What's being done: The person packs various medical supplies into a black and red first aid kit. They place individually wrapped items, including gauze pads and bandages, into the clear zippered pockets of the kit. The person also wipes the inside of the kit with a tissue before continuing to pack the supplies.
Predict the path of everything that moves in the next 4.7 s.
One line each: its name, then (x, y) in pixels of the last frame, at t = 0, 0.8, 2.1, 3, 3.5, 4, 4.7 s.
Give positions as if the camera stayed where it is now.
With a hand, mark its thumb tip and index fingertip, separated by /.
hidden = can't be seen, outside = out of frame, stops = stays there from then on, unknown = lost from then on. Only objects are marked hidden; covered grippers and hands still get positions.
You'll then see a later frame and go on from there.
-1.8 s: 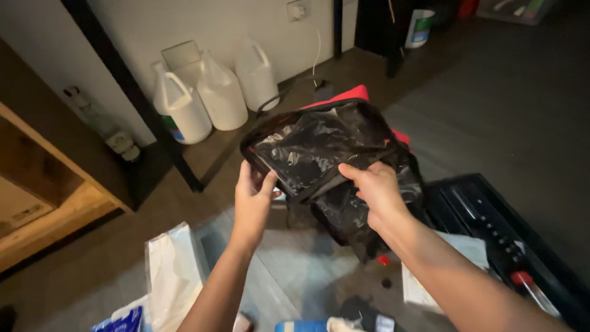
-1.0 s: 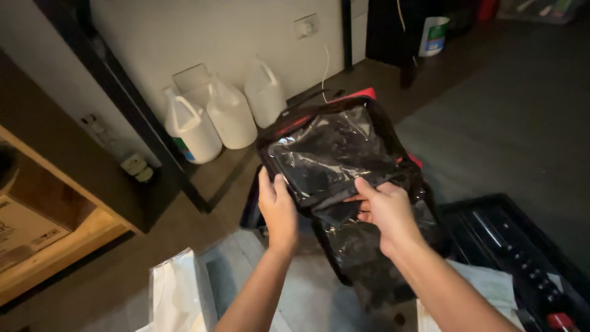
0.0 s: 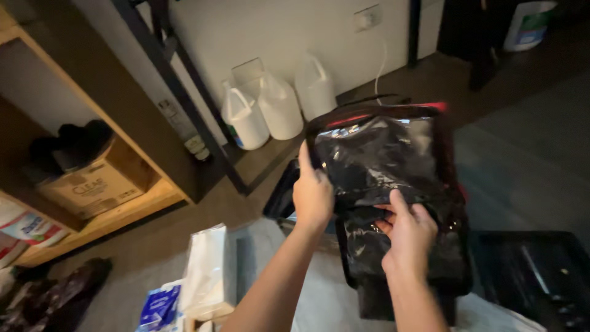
black and red first aid kit pouch: (387, 201) (338, 201) (314, 216) (313, 240) (321, 266) (327, 237) (342, 215)
white tissue: (206, 267) (206, 267) (168, 257) (114, 246) (180, 208) (270, 193) (261, 206)
left hand: (317, 177)/(301, 146) (275, 182)/(259, 152) (208, 253)/(200, 239) (278, 209)/(278, 197) (295, 218)/(295, 208) (257, 198)/(259, 197) (260, 191)/(267, 183)
right hand: (396, 192)/(391, 199) (343, 197)/(341, 212) (334, 200)/(332, 203) (303, 203)/(314, 185) (284, 183)/(289, 164) (346, 191)/(359, 161) (321, 208)/(321, 182)

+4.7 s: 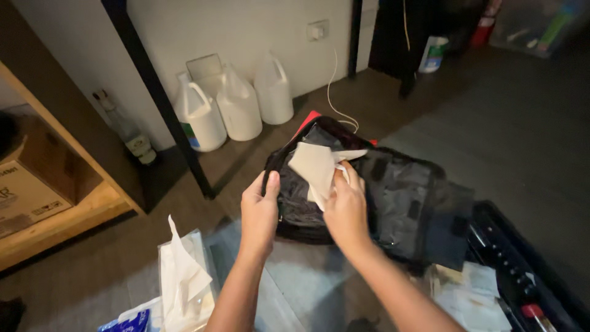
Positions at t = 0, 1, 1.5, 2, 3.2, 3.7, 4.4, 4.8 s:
black and red first aid kit pouch: (355, 196) (329, 187) (334, 188) (335, 193) (339, 191) (359, 194) (347, 203) (354, 201)
white tissue: (320, 169) (347, 155) (332, 182) (350, 181) (335, 196) hidden hidden (306, 230)
left hand: (276, 173)/(279, 166) (242, 182)/(258, 179) (255, 181)/(269, 177) (247, 175)/(265, 182) (261, 179)/(262, 179) (256, 178)/(262, 178) (253, 175)/(256, 184) (263, 166)/(259, 145)
right hand: (332, 190)/(332, 166) (359, 178)/(357, 154) (341, 183)/(343, 156) (357, 178)/(340, 169) (322, 163)/(309, 167) (302, 197)/(291, 193) (294, 234)/(288, 210) (299, 224)/(298, 194)

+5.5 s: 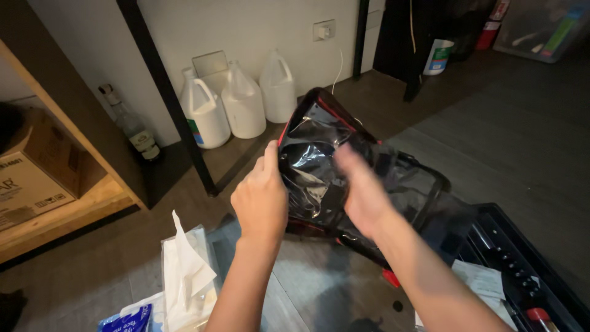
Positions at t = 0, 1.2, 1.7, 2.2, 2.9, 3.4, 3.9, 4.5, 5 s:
black and red first aid kit pouch: (355, 180) (356, 194) (355, 190) (341, 186) (325, 174) (313, 179) (322, 200) (310, 152) (291, 161)
white tissue: (312, 192) (326, 217) (328, 140) (355, 166) (323, 224) (402, 194) (364, 189) (357, 171) (373, 214)
left hand: (269, 172)/(271, 144) (263, 173)/(269, 146) (275, 168)/(283, 148) (265, 161)/(268, 150) (243, 154)/(244, 147) (230, 167)/(233, 161) (240, 180)/(241, 171) (218, 167)/(219, 158) (205, 170)/(206, 156)
right hand: (345, 151)/(328, 150) (326, 188)/(309, 192) (323, 167)/(328, 150) (357, 186)/(351, 175) (323, 228)/(324, 214) (398, 205)/(404, 192) (380, 175)/(365, 175) (368, 179)/(364, 171) (363, 217)/(366, 214)

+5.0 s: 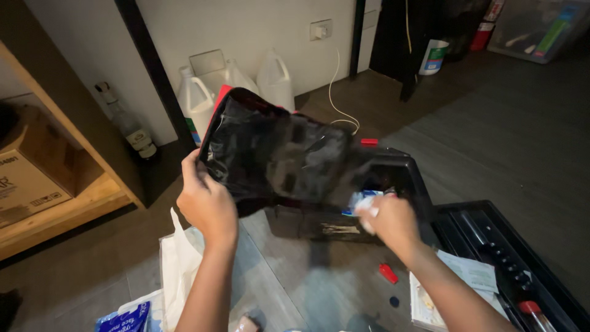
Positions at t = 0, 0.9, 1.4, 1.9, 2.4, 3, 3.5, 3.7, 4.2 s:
black and red first aid kit pouch: (286, 157) (315, 159) (329, 155) (344, 192) (346, 192) (343, 219) (344, 226) (344, 226) (350, 234)
left hand: (200, 166)/(201, 152) (225, 159)/(228, 150) (236, 154)/(244, 147) (264, 215)/(254, 163) (312, 236)/(331, 198) (326, 251)/(319, 212) (325, 251)/(312, 224) (319, 237)/(318, 225) (315, 244)/(321, 236)
right hand: (358, 213)/(362, 210) outside/(312, 331) (342, 178)/(348, 163) (350, 191)/(334, 171) (355, 192)/(332, 181) (350, 199)/(330, 194) (346, 201)/(328, 198) (350, 199)/(332, 194) (357, 203)/(345, 191)

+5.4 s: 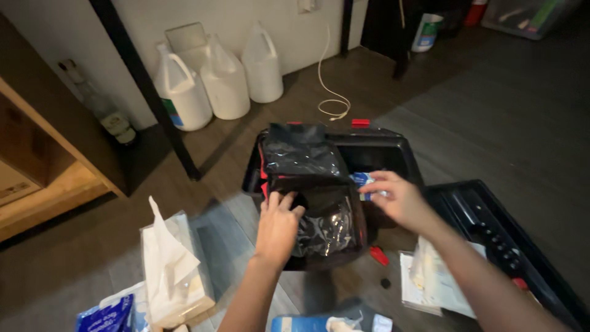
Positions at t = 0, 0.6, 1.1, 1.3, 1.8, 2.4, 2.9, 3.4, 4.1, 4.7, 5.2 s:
black and red first aid kit pouch: (309, 198) (326, 198) (329, 199) (332, 201) (331, 203) (339, 221) (338, 221) (334, 221) (330, 218) stops
small cream packet with green print: hidden hidden (445, 236) (417, 194) (366, 177) (359, 181) (336, 175) (320, 194) (311, 234) (308, 246) (308, 246)
left hand: (294, 219)/(301, 210) (307, 220)/(314, 211) (309, 217)/(315, 207) (312, 219)/(318, 210) (307, 224)/(316, 214) (315, 213)/(318, 206) (313, 218)/(315, 209) (310, 214)/(315, 209) (305, 217)/(308, 212) (306, 213)/(308, 212) (312, 226)/(308, 216)
right hand: (374, 198)/(364, 191) (444, 269)/(431, 239) (438, 225)/(436, 222) (420, 191)/(419, 186) (384, 168)/(381, 165) (378, 172)/(374, 173) (357, 167)/(354, 166) (329, 180)/(326, 179) (317, 204)/(315, 206) (329, 212)/(314, 212) (336, 212)/(328, 208)

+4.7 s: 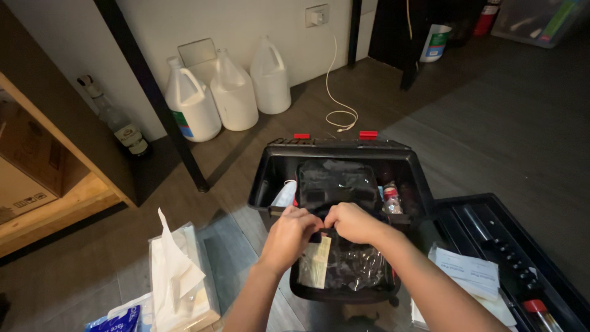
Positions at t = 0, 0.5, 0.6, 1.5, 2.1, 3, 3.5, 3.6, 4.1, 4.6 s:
bunch of white wrapped bandages: (467, 270) (467, 270) (467, 270) (457, 267) (451, 260) (369, 198) (345, 190) (344, 190) (341, 194) (336, 203)
left hand: (315, 228)/(318, 226) (321, 241)/(318, 230) (327, 246)/(323, 228) (331, 238)/(331, 232) (329, 237)/(330, 231) (321, 229)/(325, 223) (315, 229)/(322, 221) (317, 232)/(323, 221) (319, 235)/(322, 225) (308, 230)/(307, 223)
right hand: (339, 225)/(324, 225) (346, 226)/(338, 222) (360, 219)/(349, 215) (454, 278)/(451, 253) (444, 271)/(447, 246) (372, 185)/(368, 175) (353, 189)/(362, 177) (353, 189)/(361, 176) (351, 195)/(355, 186) (344, 202)/(350, 192)

